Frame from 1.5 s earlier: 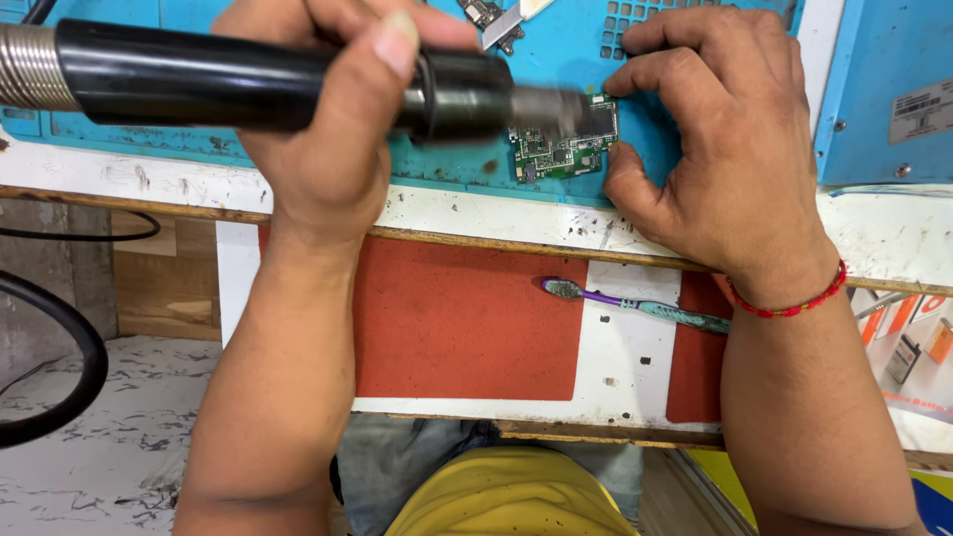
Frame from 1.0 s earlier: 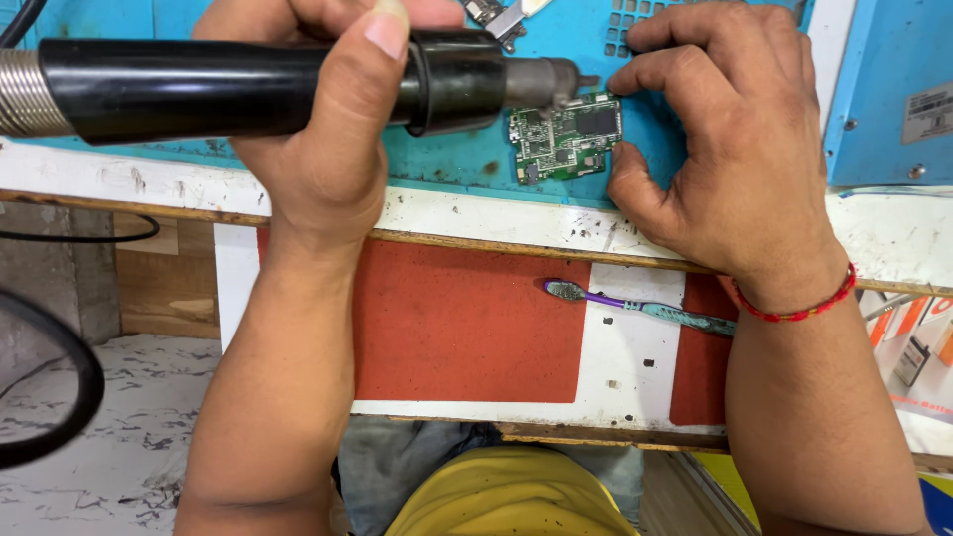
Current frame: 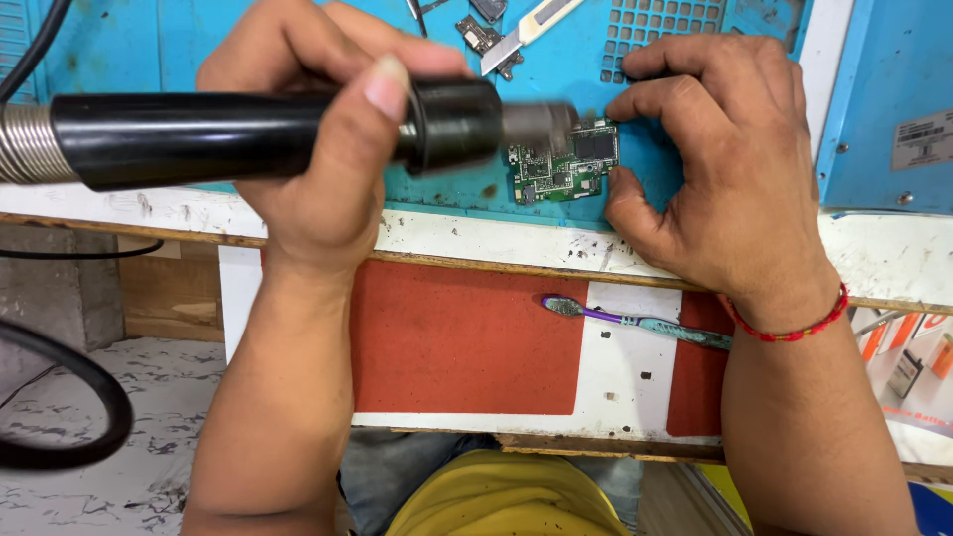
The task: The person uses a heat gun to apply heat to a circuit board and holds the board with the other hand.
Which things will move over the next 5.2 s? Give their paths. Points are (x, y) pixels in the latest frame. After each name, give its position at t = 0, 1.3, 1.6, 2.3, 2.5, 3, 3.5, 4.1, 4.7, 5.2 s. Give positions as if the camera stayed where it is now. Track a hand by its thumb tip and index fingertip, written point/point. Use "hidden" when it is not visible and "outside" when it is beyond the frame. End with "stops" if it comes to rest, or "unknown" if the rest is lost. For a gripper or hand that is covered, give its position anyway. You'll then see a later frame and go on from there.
black heat gun: (298, 132) (303, 123) (298, 114) (294, 113) (302, 124) (303, 121) (306, 113) (312, 134) (318, 138) (318, 140)
left hand: (387, 71)/(371, 97) (394, 62)/(371, 89) (396, 65)/(378, 89) (383, 61)/(368, 77) (387, 68)/(376, 96) (399, 67)/(377, 88) (398, 58)/(381, 93) (403, 78)/(381, 85) (413, 92)/(384, 112) (401, 87)/(379, 111)

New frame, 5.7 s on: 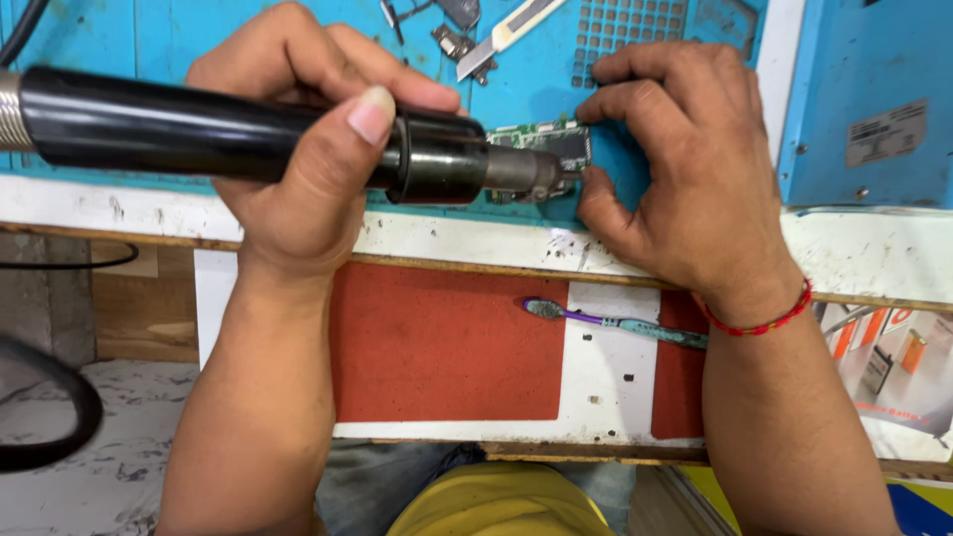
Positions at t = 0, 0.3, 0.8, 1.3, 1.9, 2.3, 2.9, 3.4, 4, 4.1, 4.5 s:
black heat gun: (283, 141) (272, 120) (272, 132) (276, 132) (271, 123) (269, 125) (268, 117) (274, 119) (282, 125) (275, 119) (281, 117)
small green circuit board: (542, 155) (537, 156) (539, 150) (544, 151) (538, 155) (540, 153) (541, 148) (543, 147) (540, 134) (542, 143) (540, 144)
left hand: (359, 80)/(344, 106) (356, 66)/(347, 99) (349, 90)/(355, 106) (357, 94)/(362, 110) (354, 70)/(356, 85) (366, 76)/(364, 86) (352, 65)/(362, 85) (368, 78)/(368, 96) (351, 90)/(322, 100) (346, 84)/(322, 91) (341, 83)/(316, 77)
right hand: (603, 171)/(601, 124) (608, 165)/(602, 120) (626, 174)/(612, 133) (630, 174)/(615, 128) (629, 172)/(614, 130) (630, 175)/(616, 129) (634, 171)/(619, 128) stops

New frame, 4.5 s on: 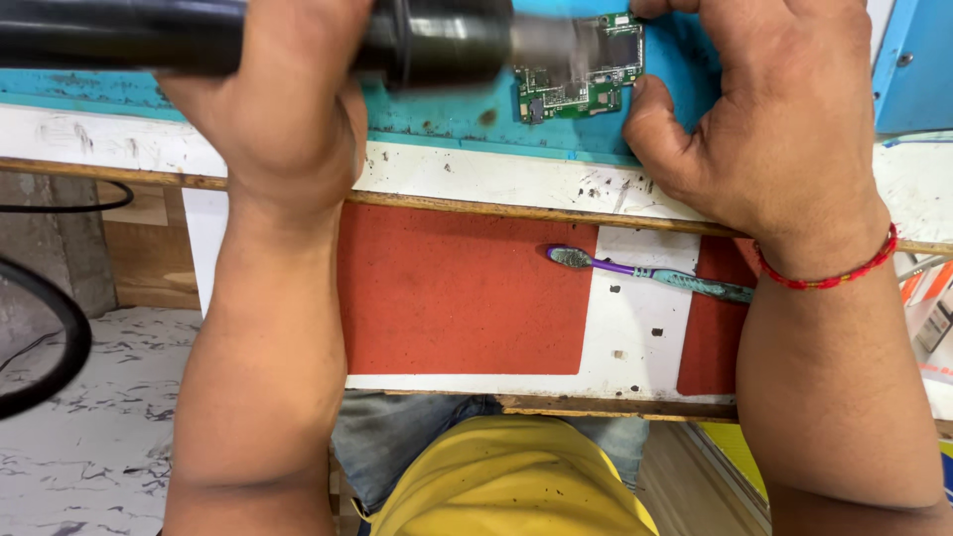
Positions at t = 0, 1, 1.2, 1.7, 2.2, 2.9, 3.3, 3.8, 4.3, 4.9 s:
black heat gun: (268, 27) (254, 8) (257, 17) (255, 13) (247, 13) (261, 19) (272, 26) (265, 4) (273, 31) (265, 23)
left hand: outside outside outside outside outside outside/(334, 11) outside outside outside outside
right hand: (699, 107)/(683, 56) (697, 104)/(682, 54) (697, 103)/(682, 53) (700, 104)/(686, 56) (697, 104)/(683, 50) (699, 105)/(681, 52) (695, 103)/(680, 46) (687, 105)/(678, 35) (671, 99)/(665, 36) (690, 113)/(679, 52)

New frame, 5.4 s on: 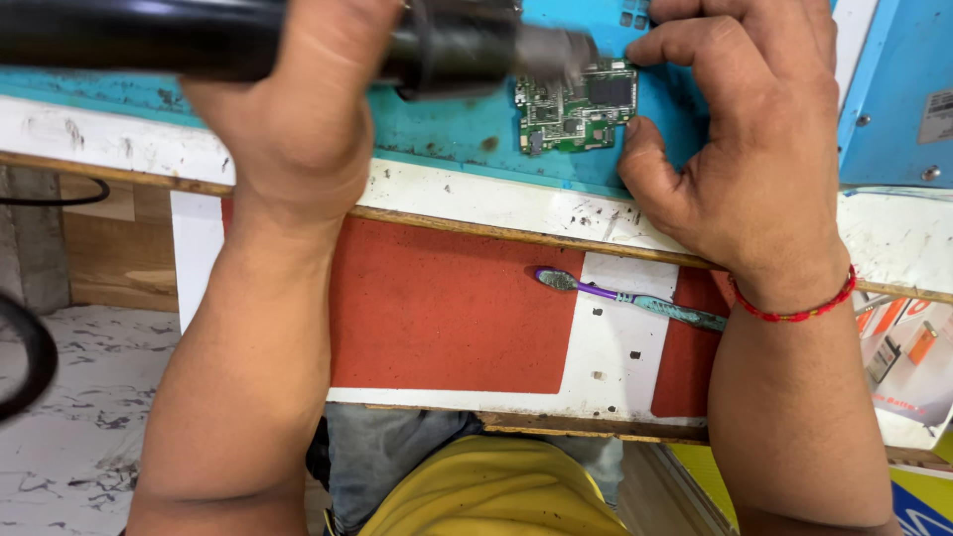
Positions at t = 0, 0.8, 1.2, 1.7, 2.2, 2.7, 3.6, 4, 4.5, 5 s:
black heat gun: (280, 34) (276, 34) (288, 51) (288, 52) (289, 60) (291, 52) (285, 58) (276, 55) (291, 61) (286, 61)
left hand: outside/(378, 6) (381, 2)/(387, 18) outside/(385, 38) outside/(363, 15) (399, 22)/(397, 26) (398, 14)/(404, 32) (371, 6)/outside outside/(336, 23) (393, 12)/(387, 36) (383, 17)/(397, 38)

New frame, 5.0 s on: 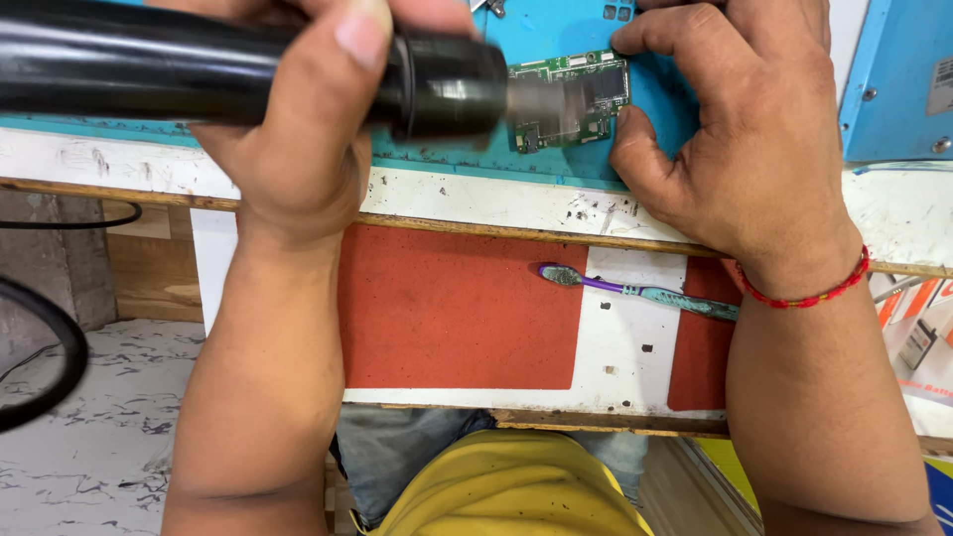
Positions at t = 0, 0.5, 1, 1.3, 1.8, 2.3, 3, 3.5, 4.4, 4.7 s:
black heat gun: (271, 73) (259, 62) (261, 51) (263, 56) (273, 68) (275, 76) (261, 51) (273, 59) (261, 43) (275, 60)
left hand: (361, 25)/(378, 44) (366, 19)/(380, 26) outside/(369, 42) (362, 4)/(380, 1) (373, 26)/(372, 25) (365, 29)/(368, 31) (354, 7)/(332, 29) (361, 7)/outside (350, 6)/(327, 18) (355, 25)/(328, 23)

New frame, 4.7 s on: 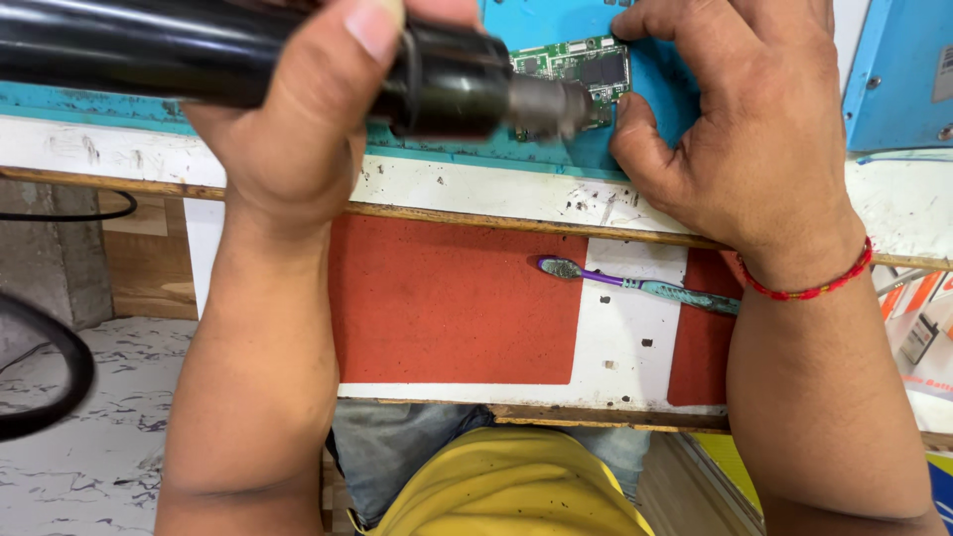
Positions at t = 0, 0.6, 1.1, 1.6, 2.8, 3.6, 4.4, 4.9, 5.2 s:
black heat gun: (271, 58) (257, 51) (257, 43) (258, 43) (263, 39) (254, 33) (262, 38) (259, 41) (258, 47)
left hand: (352, 23)/(325, 21) outside outside/(326, 7) outside/(321, 6) outside/(323, 3) outside/(311, 13) outside/(318, 6) outside/(324, 4) outside

